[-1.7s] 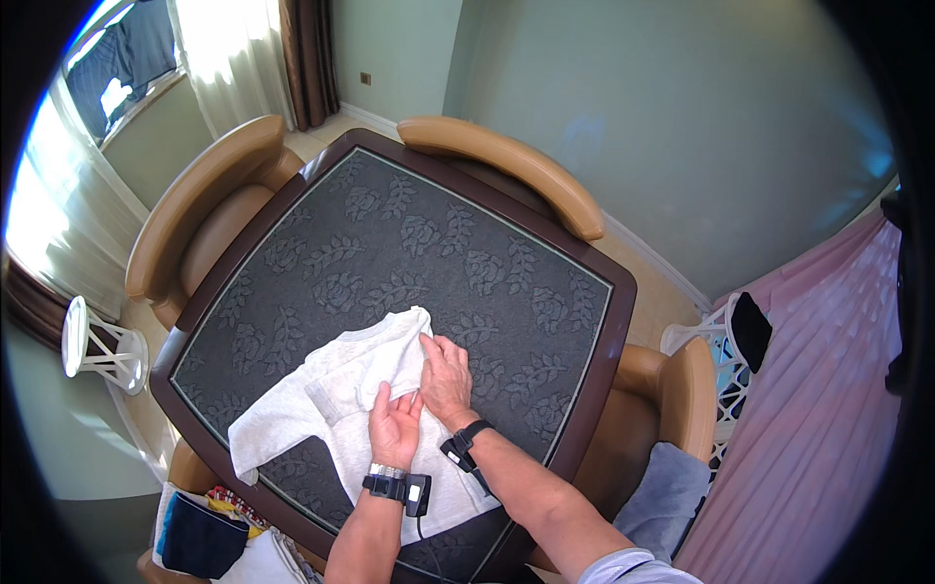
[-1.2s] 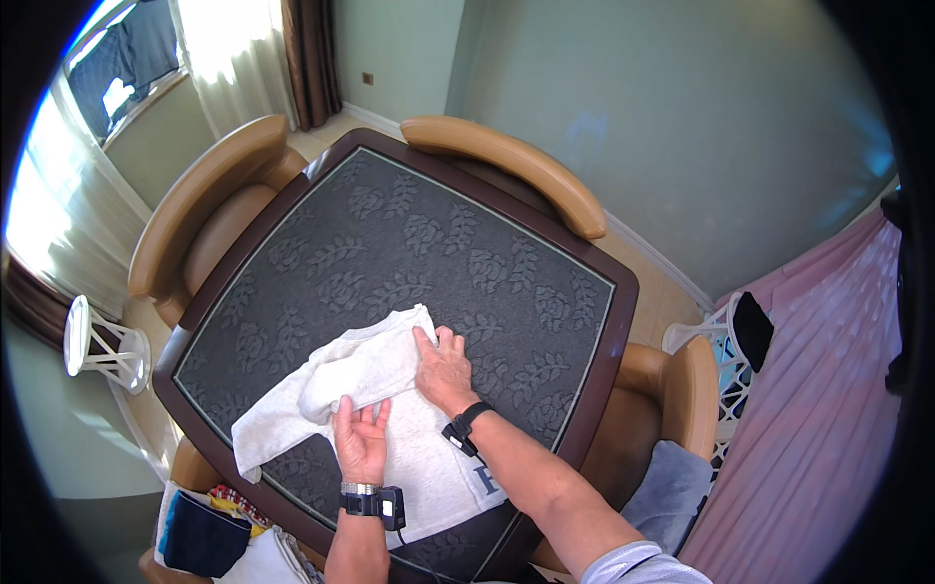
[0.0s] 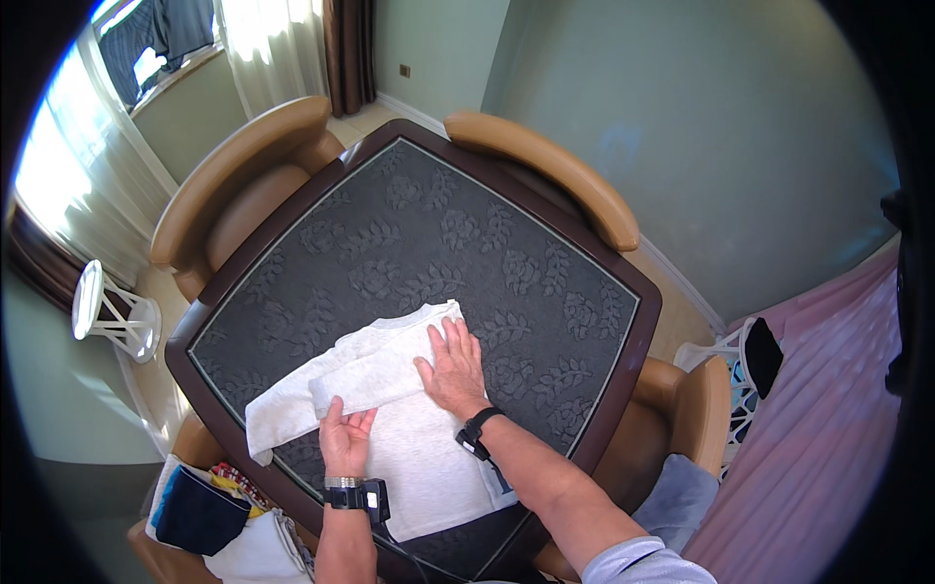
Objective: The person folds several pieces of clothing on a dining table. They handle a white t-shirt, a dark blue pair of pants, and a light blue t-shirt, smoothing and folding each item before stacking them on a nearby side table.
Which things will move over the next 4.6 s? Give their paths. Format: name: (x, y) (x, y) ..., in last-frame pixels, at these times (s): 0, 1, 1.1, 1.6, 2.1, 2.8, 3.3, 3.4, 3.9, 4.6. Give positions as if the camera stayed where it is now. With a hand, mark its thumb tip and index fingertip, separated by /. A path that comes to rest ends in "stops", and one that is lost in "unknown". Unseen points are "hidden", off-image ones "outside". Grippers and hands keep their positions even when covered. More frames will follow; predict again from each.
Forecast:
white printed long-sleeve shirt: (406, 418) (406, 411) (406, 412) (409, 410) (410, 417) (410, 417) (428, 406) (427, 406) (432, 411) (442, 405)
left hand: (335, 397)/(339, 389) (464, 475)/(480, 456) (464, 474)/(480, 455) (481, 479)/(486, 454) (501, 509)/(506, 479) (453, 549)/(448, 531) (410, 515)/(390, 504) (413, 513)/(396, 504) (413, 517)/(401, 516) (452, 511)/(443, 507)
right hand: (419, 361)/(434, 328) (440, 326)/(443, 317) (441, 329)/(443, 317) (448, 331)/(453, 307) (412, 382)/(412, 347) (415, 375)/(415, 341) (299, 433)/(270, 415) (288, 429)/(269, 417) (294, 341)/(293, 333) (484, 337)/(491, 315)

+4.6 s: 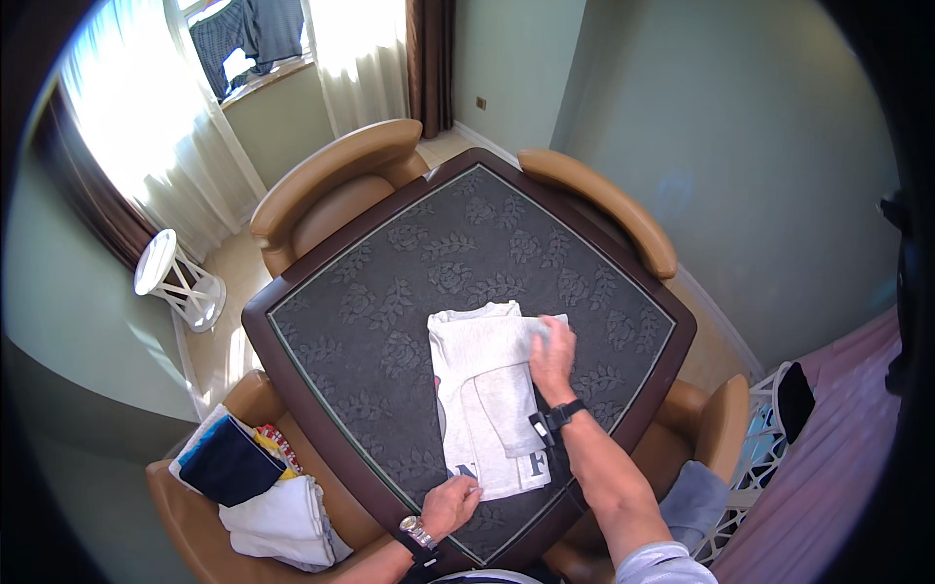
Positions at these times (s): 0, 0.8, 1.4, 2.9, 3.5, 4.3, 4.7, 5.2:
left hand: (481, 492)/(473, 488) (479, 499)/(474, 492) (439, 429)/(436, 416) (443, 386)/(435, 338) (448, 364)/(437, 332) (450, 412)/(450, 382) (458, 491)/(456, 457) (444, 478)/(450, 463)
right hand: (535, 338)/(543, 319) (427, 332)/(439, 324) (483, 323)/(489, 304) (482, 446)/(471, 439) (476, 460)/(466, 455) (483, 446)/(482, 438) (525, 440)/(544, 423) (519, 456)/(539, 440)

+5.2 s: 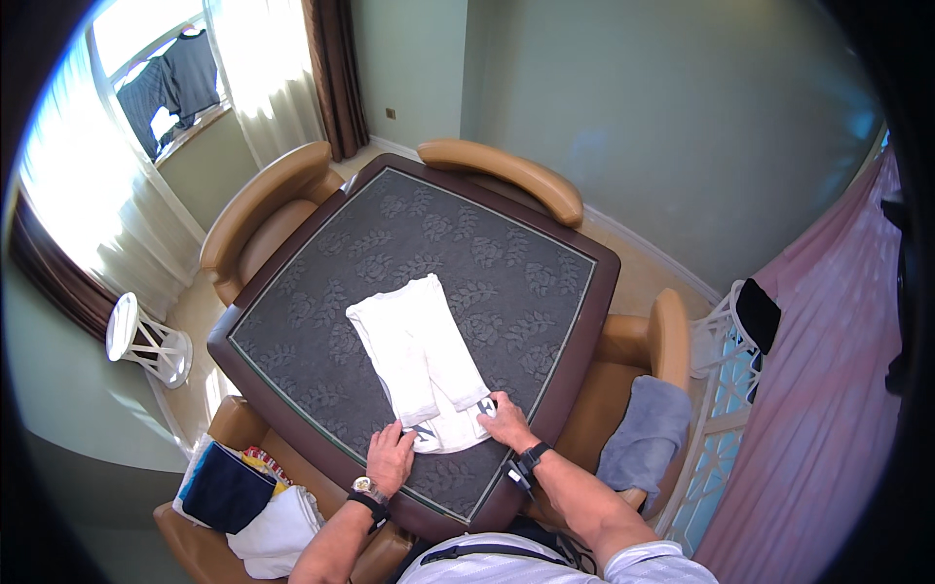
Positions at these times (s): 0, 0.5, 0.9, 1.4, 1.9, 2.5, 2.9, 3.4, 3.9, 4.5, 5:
white printed long-sleeve shirt: (424, 365) (428, 406) (440, 449) (436, 449) (435, 442) (429, 413) (428, 412) stops
left hand: (412, 450)/(413, 434) (406, 489)/(409, 480) (414, 536)/(420, 517) (417, 531)/(433, 509) (412, 510)/(424, 496) (389, 422)/(385, 416) (397, 433)/(377, 413) (428, 433)/(420, 406) (429, 435)/(420, 409) (433, 461)/(408, 434) (432, 429)/(410, 403)
right hand: (477, 415)/(493, 398) (480, 465)/(494, 453) (491, 516)/(502, 496) (513, 507)/(493, 482) (501, 487)/(493, 479) (469, 397)/(477, 391) (467, 404)/(478, 382) (432, 421)/(431, 398) (432, 418)/(430, 398) (426, 422)/(424, 396) (415, 430)/(413, 406)

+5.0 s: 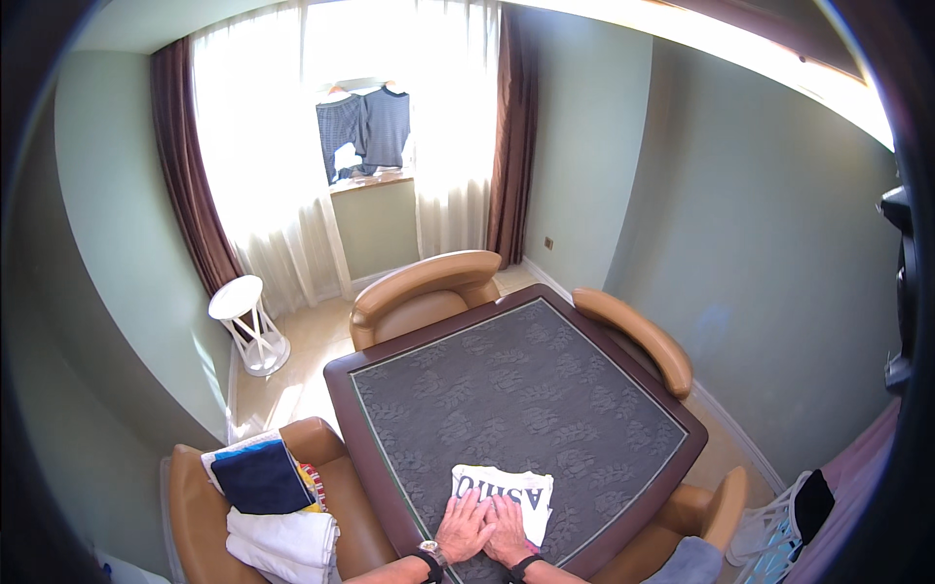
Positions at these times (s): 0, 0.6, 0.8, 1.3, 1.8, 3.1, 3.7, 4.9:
left hand: (493, 527)/(486, 498) (486, 529)/(486, 509) (484, 529)/(486, 509) (490, 525)/(488, 503) (506, 554)/(502, 526) (492, 541)/(490, 515) (491, 533)/(489, 511) (478, 506)/(477, 512)
right hand: (475, 522)/(484, 503) (488, 529)/(493, 511) (488, 529)/(493, 512) (493, 520)/(495, 506) (491, 505)/(501, 484) (496, 508)/(506, 487) (488, 525)/(497, 508) (536, 519)/(539, 522)

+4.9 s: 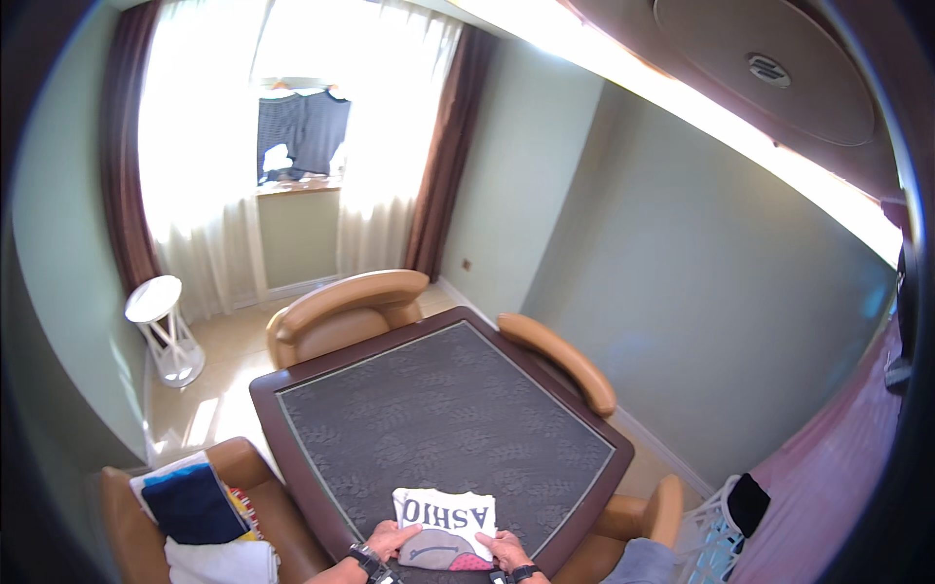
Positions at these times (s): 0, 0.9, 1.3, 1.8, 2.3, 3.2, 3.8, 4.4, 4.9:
white printed long-sleeve shirt: (444, 529) outside outside hidden hidden hidden hidden hidden hidden
left hand: (420, 527)/(419, 533) outside outside unknown
right hand: (477, 536)/(480, 539) (413, 581)/(406, 570) outside unknown

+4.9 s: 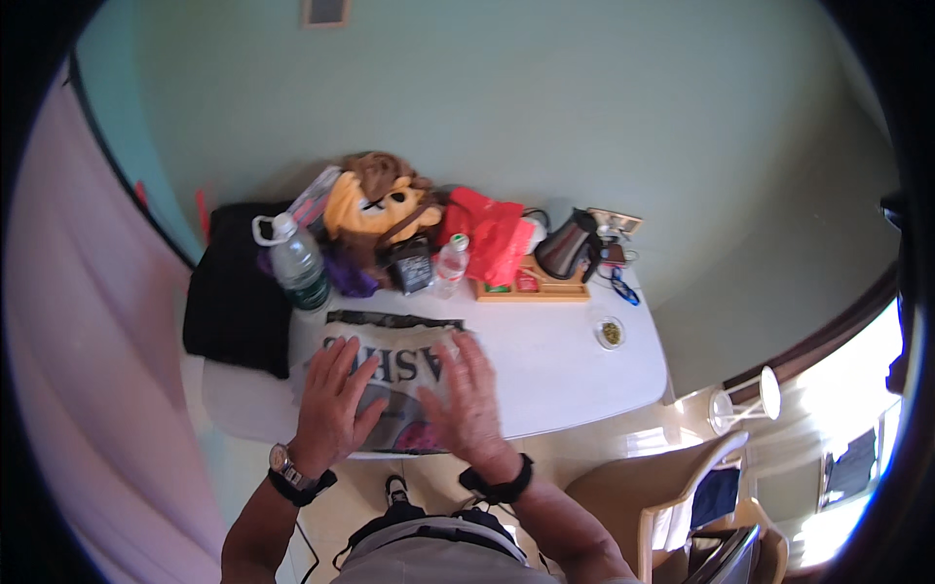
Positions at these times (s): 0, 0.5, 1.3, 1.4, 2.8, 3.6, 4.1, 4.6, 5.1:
left hand: (373, 405)/(367, 363) (374, 412)/(363, 370) (527, 499)/(528, 495) (536, 507)/(535, 503) (558, 541)/(556, 539) outside outside outside (655, 512)/(654, 507)
right hand: (424, 394)/(441, 350) (396, 407)/(405, 373) (433, 554)/(420, 528) (440, 568)/(428, 542) (663, 521)/(663, 489) outside outside outside outside

